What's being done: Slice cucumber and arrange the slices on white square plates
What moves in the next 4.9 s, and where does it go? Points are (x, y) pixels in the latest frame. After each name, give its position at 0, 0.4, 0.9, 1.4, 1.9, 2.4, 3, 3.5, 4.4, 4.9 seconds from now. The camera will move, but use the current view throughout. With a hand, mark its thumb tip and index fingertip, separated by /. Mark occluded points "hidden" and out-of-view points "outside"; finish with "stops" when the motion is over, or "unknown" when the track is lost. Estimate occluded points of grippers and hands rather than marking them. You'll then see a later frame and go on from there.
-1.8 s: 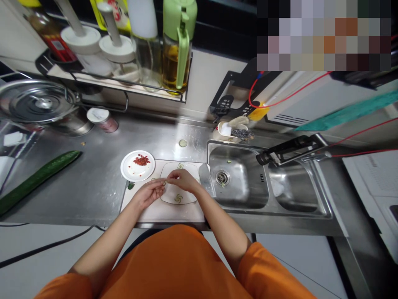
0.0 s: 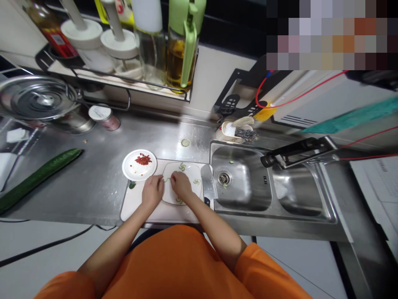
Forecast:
thin cucumber slice: hidden hidden hidden hidden (169, 190) (170, 189) (169, 186) (168, 180) stops
left hand: (162, 181)/(163, 177) (163, 183)/(164, 178) (156, 181)/(157, 176) (154, 182)/(155, 179) (164, 190)/(166, 188) (169, 184)/(169, 185) (168, 184)/(167, 181) (165, 178)/(166, 176) stops
right hand: (172, 178)/(172, 179) (172, 186)/(168, 180) (175, 186)/(171, 180) (178, 195)/(175, 191) (173, 191)/(171, 189) (175, 189)/(173, 190) (172, 186)/(170, 187) (170, 182)/(169, 184) (171, 179)/(170, 181) (171, 180)/(170, 181)

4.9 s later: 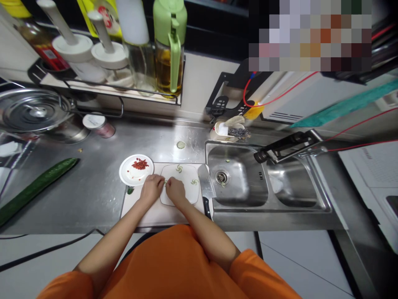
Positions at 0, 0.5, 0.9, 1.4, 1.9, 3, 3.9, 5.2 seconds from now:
left hand: (162, 180)/(165, 180) (162, 180)/(165, 181) (162, 179)/(164, 180) (136, 175)/(137, 175) (137, 170)/(138, 168) (164, 185)/(164, 186) (164, 184)/(165, 186) (139, 169)/(138, 168)
right hand: (169, 182)/(168, 184) (169, 186)/(166, 186) (171, 187)/(167, 186) (183, 192)/(178, 192) (181, 193)/(177, 194) (174, 188)/(170, 186) (171, 187)/(165, 182) (176, 188)/(172, 183)

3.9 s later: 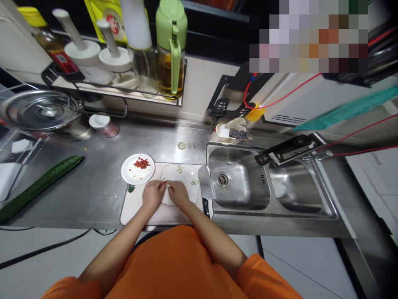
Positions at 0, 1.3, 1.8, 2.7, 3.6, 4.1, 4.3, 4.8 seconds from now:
left hand: (164, 183)/(165, 185) (140, 168)/(139, 167) (142, 170)/(142, 170) (178, 169)/(180, 169) (178, 169)/(180, 168) (177, 168)/(179, 168) (177, 168)/(178, 167) (151, 169)/(151, 168)
right hand: (170, 187)/(165, 182) (176, 188)/(172, 183) (179, 187)/(176, 183) (184, 176)/(181, 169) (184, 175)/(180, 168) (184, 175)/(180, 168) (184, 175)/(181, 168) (184, 180)/(181, 175)

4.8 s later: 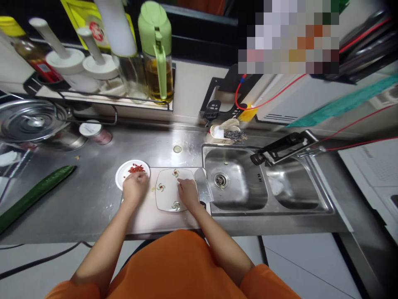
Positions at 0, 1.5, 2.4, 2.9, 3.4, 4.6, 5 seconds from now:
red chili piece: hidden hidden hidden (169, 183) (191, 191) (193, 187) (192, 187)
left hand: (145, 175)/(146, 174) (135, 177)/(136, 179) (141, 182)/(141, 180) (166, 186)/(167, 184) (188, 192)/(191, 192) (190, 185)/(192, 187) (190, 185)/(192, 186)
right hand: (180, 185)/(177, 179) (177, 195)/(173, 192) (177, 197)/(174, 194) (186, 196)/(182, 193) (194, 193)/(191, 192) (196, 189)/(193, 189) (195, 188)/(192, 188)

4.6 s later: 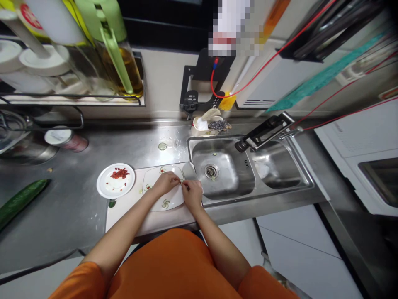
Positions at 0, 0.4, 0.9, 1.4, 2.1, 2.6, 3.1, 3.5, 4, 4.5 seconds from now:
left hand: (179, 181)/(180, 182) (179, 180)/(180, 181) (179, 180)/(181, 181) (178, 179)/(180, 180) (124, 186)/(123, 187) (125, 185)/(126, 186) (162, 202)/(163, 204) stops
right hand: (184, 184)/(182, 184) (183, 183)/(181, 184) (183, 184)/(181, 183) (184, 183)/(182, 184) (175, 193)/(172, 194) (174, 197)/(171, 198) (170, 201)/(169, 202) stops

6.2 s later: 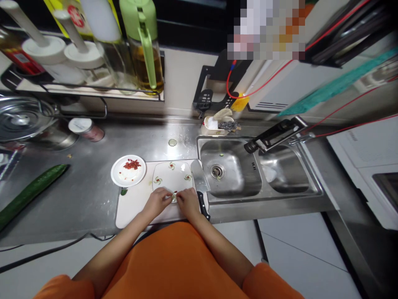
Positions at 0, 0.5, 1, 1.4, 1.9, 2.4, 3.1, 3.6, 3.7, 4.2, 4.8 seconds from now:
left hand: (171, 196)/(173, 197) (169, 195)/(171, 195) (171, 196)/(172, 197) (171, 197)/(172, 199) (171, 197)/(172, 200) (171, 197)/(173, 198) (171, 196)/(172, 198) (151, 196)/(151, 191) (149, 197)/(148, 191) (154, 196)/(152, 190) (157, 193)/(156, 188)
right hand: (178, 195)/(177, 197) (177, 190)/(176, 191) (175, 194)/(175, 196) (175, 194)/(174, 197) (175, 194)/(175, 197) (177, 194)/(176, 196) (178, 193)/(178, 196) (194, 195)/(190, 193) (196, 196)/(192, 191) (195, 194)/(192, 188) (194, 194)/(188, 190)

